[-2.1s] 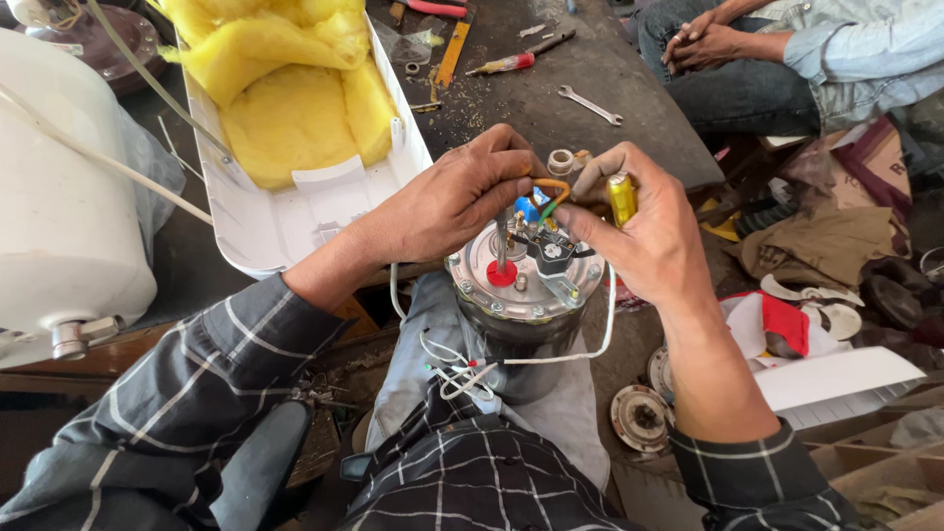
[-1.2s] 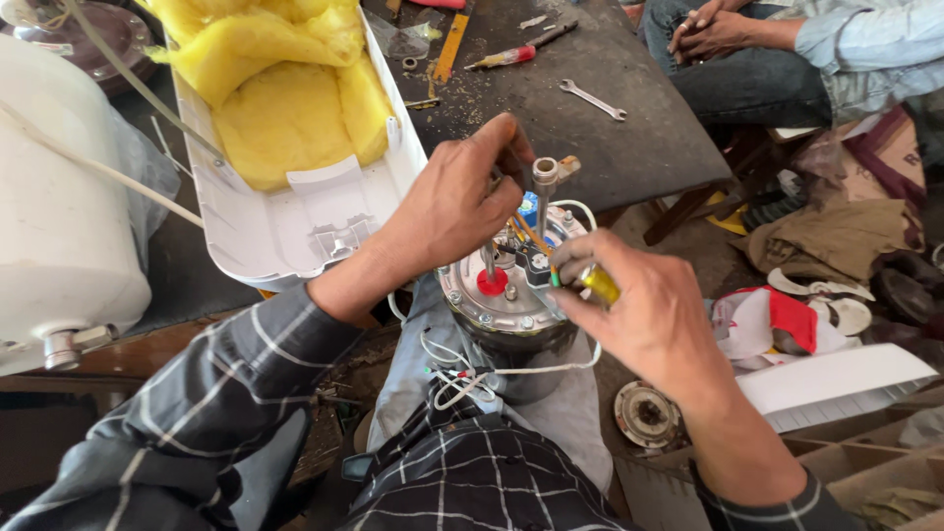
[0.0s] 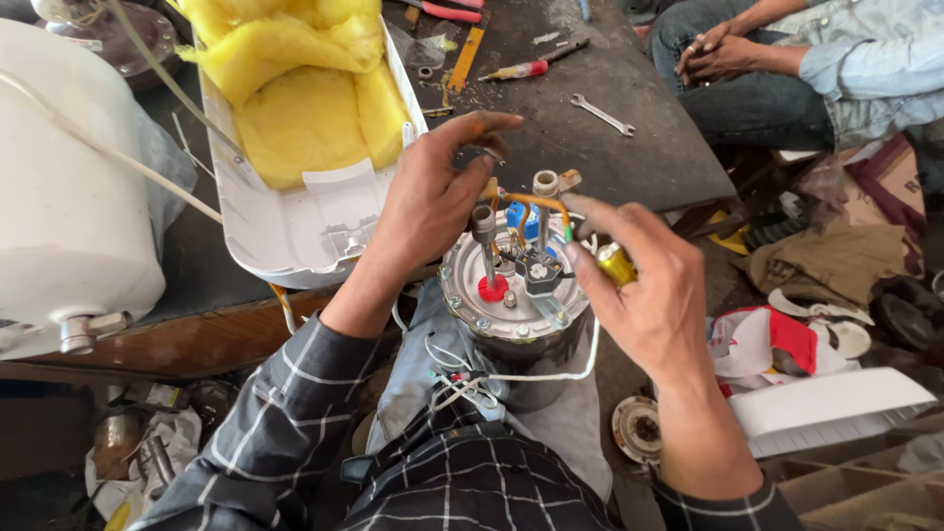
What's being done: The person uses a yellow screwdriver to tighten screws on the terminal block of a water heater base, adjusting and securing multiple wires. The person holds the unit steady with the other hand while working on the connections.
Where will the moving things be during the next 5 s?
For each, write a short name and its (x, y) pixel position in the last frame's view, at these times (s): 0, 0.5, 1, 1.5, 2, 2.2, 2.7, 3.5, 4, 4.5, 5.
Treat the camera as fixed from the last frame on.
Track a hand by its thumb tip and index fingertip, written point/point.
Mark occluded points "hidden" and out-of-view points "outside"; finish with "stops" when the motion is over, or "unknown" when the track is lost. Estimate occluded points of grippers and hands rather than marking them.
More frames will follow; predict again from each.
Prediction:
metal water heater tank with pipes and thermostats: (519, 286) (503, 301) (496, 319) (500, 308) (481, 314) (481, 310) (480, 322) (502, 314) (503, 318) (503, 322) (506, 314)
yellow screwdriver: (614, 264) (586, 233) (601, 272) (616, 230) (561, 237) (575, 256) (605, 348) (719, 346) (726, 369) (731, 387) (735, 401)
white wire bundle: (469, 381) (469, 381) (469, 381) (469, 381) (469, 381) (469, 381) (469, 381) (469, 381) (423, 380) (443, 406) (678, 374)
left hand: (485, 159)/(516, 112) (451, 185)/(496, 128) (415, 244)/(480, 208) (476, 321)/(486, 224) (479, 284)/(448, 175) (473, 289)/(435, 159) (469, 339)/(439, 207) (491, 303)/(464, 194) (497, 294)/(474, 189) (489, 299)/(478, 193) (486, 282)/(474, 194)
right hand: (572, 248)/(575, 202) (554, 245)/(534, 186) (538, 273)/(541, 227) (555, 238)/(551, 209) (507, 256)/(501, 210) (516, 261)/(518, 209) (533, 328)/(545, 295) (689, 311)/(686, 313) (446, 409)/(406, 375) (442, 421)/(429, 409) (743, 404)/(712, 384)

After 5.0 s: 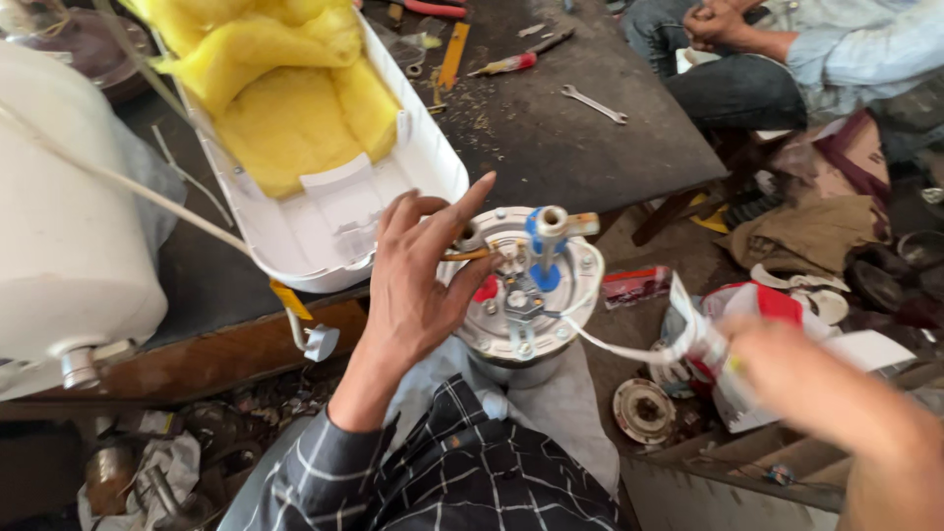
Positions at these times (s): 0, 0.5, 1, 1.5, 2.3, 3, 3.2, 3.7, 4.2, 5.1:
metal water heater tank with pipes and thermostats: (522, 289) (515, 297) (526, 273) (520, 260) (512, 257) (512, 266) (513, 271) (498, 261) (490, 255) (458, 303)
yellow screwdriver: (730, 364) (721, 187) (621, 160) (575, 101) (568, 112) (716, 145) (580, 193) (558, 199) (593, 234) (564, 289)
white wire bundle: (681, 339) (686, 155) (603, 123) (575, 124) (558, 141) (583, 139) (543, 167) (520, 160) (547, 180) (530, 226)
left hand: (498, 260)/(486, 172) (479, 256)/(443, 183) (513, 246)/(480, 156) (495, 214)/(493, 161) (465, 179)/(451, 127) (458, 173)/(437, 124) (458, 176)/(437, 129) (433, 237)/(420, 140) (436, 251)/(379, 158) (392, 308)/(405, 212)
right hand: (738, 366)/(707, 351) (682, 174)/(689, 103) (605, 143)/(599, 80) (554, 131)/(538, 140) (545, 140)/(536, 150) (662, 143)/(654, 142) (535, 222)/(522, 200) (529, 212)/(515, 199) (556, 244)/(542, 233) (539, 289)/(525, 276)

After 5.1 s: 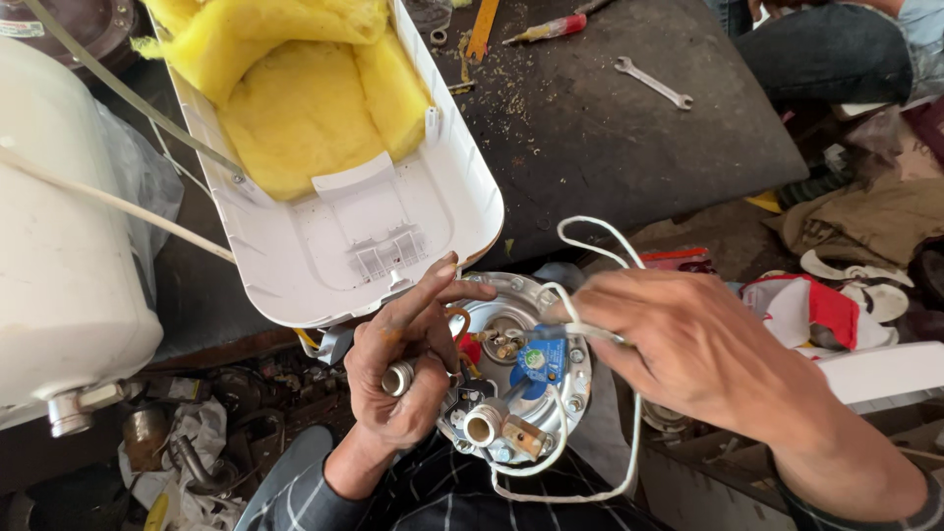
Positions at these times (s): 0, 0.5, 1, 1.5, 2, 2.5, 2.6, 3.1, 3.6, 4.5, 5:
metal water heater tank with pipes and thermostats: (504, 372) (491, 370) (491, 389) (492, 400) (462, 399) (461, 407) (461, 406) (464, 401) (478, 393) (477, 396) (472, 421)
yellow screwdriver: (625, 341) (613, 347) (613, 372) (607, 382) (580, 376) (584, 387) (571, 389) (582, 371) (593, 353) (598, 349) (689, 325)
white wire bundle: (597, 280) (588, 302) (597, 348) (602, 381) (571, 379) (558, 396) (545, 400) (565, 439) (568, 423) (574, 436) outside
left hand: (425, 364)/(444, 262) (443, 334)/(453, 221) (430, 302)/(466, 235) (424, 309)/(409, 259) (377, 459)/(328, 366) (492, 484)/(335, 416) (478, 466)/(340, 417) (483, 461)/(371, 413) (507, 455)/(434, 396) (490, 477)/(517, 332) (474, 427)/(505, 333)
right hand: (594, 337)/(578, 319) (563, 357)/(549, 346) (562, 387)/(544, 361) (575, 395)/(557, 346) (553, 389)/(531, 340) (540, 400)/(530, 343) (536, 413)/(527, 352) (524, 404)/(501, 338) (548, 377)/(530, 335) (548, 375)/(542, 348) (713, 255)/(669, 250)

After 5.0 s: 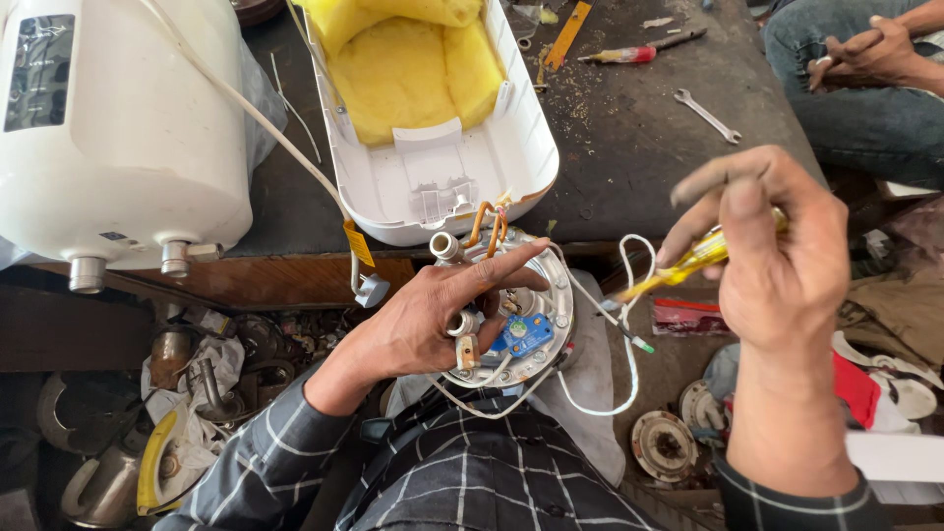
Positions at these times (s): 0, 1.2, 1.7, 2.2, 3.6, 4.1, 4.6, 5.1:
yellow screwdriver: (696, 257) (555, 302) (548, 307) (547, 300) (551, 304) (555, 297) (567, 300) (550, 312)
left hand: (495, 327)/(544, 231) (484, 324)/(539, 228) (491, 323)/(537, 247) (486, 323)/(531, 238) (492, 315)/(498, 233) (501, 314)/(511, 230) (514, 367)/(514, 231) (517, 370)/(547, 256)
right hand: (726, 195)/(691, 193) (540, 330)/(525, 258) (539, 342)/(513, 265) (535, 327)/(494, 245) (569, 325)/(505, 284) (561, 318)/(520, 274) (577, 324)/(522, 282) (559, 338)/(501, 302)

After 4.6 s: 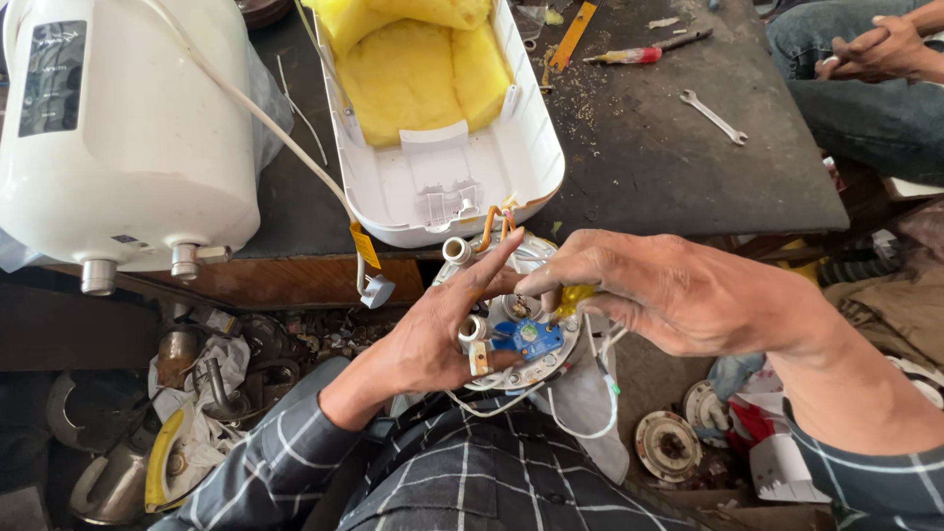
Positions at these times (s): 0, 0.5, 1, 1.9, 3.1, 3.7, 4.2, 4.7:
metal water heater tank with pipes and thermostats: (509, 313) (515, 312) (507, 310) (519, 308) (534, 300) (530, 307) (532, 311) (521, 312)
yellow screwdriver: (571, 298) (553, 310) (580, 296) (614, 277) (846, 292) (867, 328) (785, 287) (685, 248)
white wire bundle: (605, 369) (605, 369) (605, 369) (615, 362) (735, 281) (726, 321) (679, 293) (620, 303)
left hand: (517, 366)/(517, 229) (520, 369)/(550, 254) (513, 361)/(546, 246) (523, 356)/(546, 225) (523, 341)/(553, 233) (523, 338)/(554, 236) (527, 338)/(551, 235) (523, 335)/(513, 224)
right hand: (581, 323)/(525, 280) (563, 337)/(504, 300) (579, 337)/(517, 320) (573, 310)/(573, 236) (794, 268)/(807, 260) (782, 307)/(815, 287) (739, 280)/(756, 272) (638, 254)/(627, 259)

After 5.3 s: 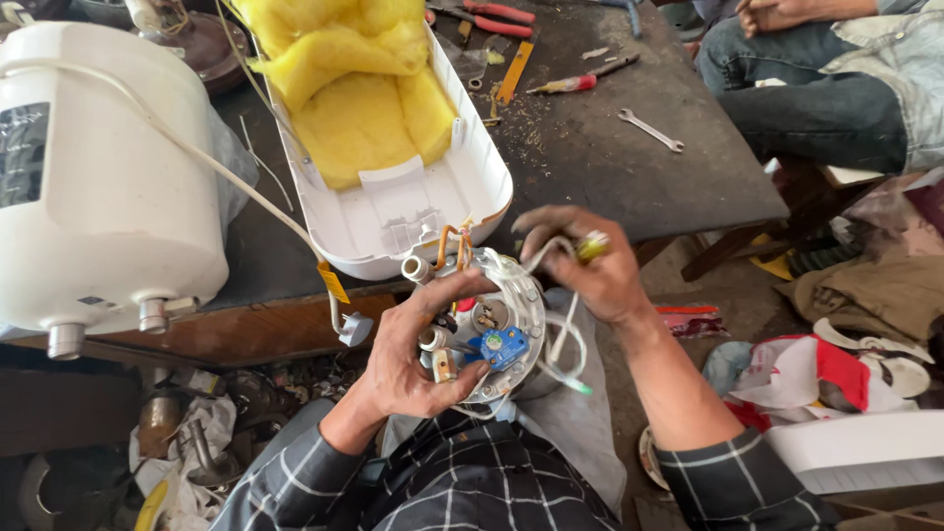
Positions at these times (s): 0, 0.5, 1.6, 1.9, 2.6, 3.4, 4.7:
metal water heater tank with pipes and thermostats: (478, 327) (480, 330) (461, 323) (461, 328) (467, 327) (468, 294) (428, 319)
yellow screwdriver: (592, 246) (536, 248) (621, 232) (645, 207) (480, 249) (513, 174) (565, 264)
white wire bundle: (558, 310) (534, 306) (573, 290) (546, 352) (546, 352) (546, 352) (516, 318)
left hand: (481, 366)/(476, 270) (481, 368)/(479, 321) (470, 345)/(354, 258) (462, 333)/(351, 250) (478, 347)/(363, 226) (468, 286)/(336, 124) (442, 318)/(367, 165)
right hand: (543, 257)/(525, 230) (489, 269)/(470, 237) (595, 250)/(578, 222) (616, 233)/(595, 199) (458, 258)/(459, 235) (464, 197)/(453, 190) (505, 280)/(508, 259)

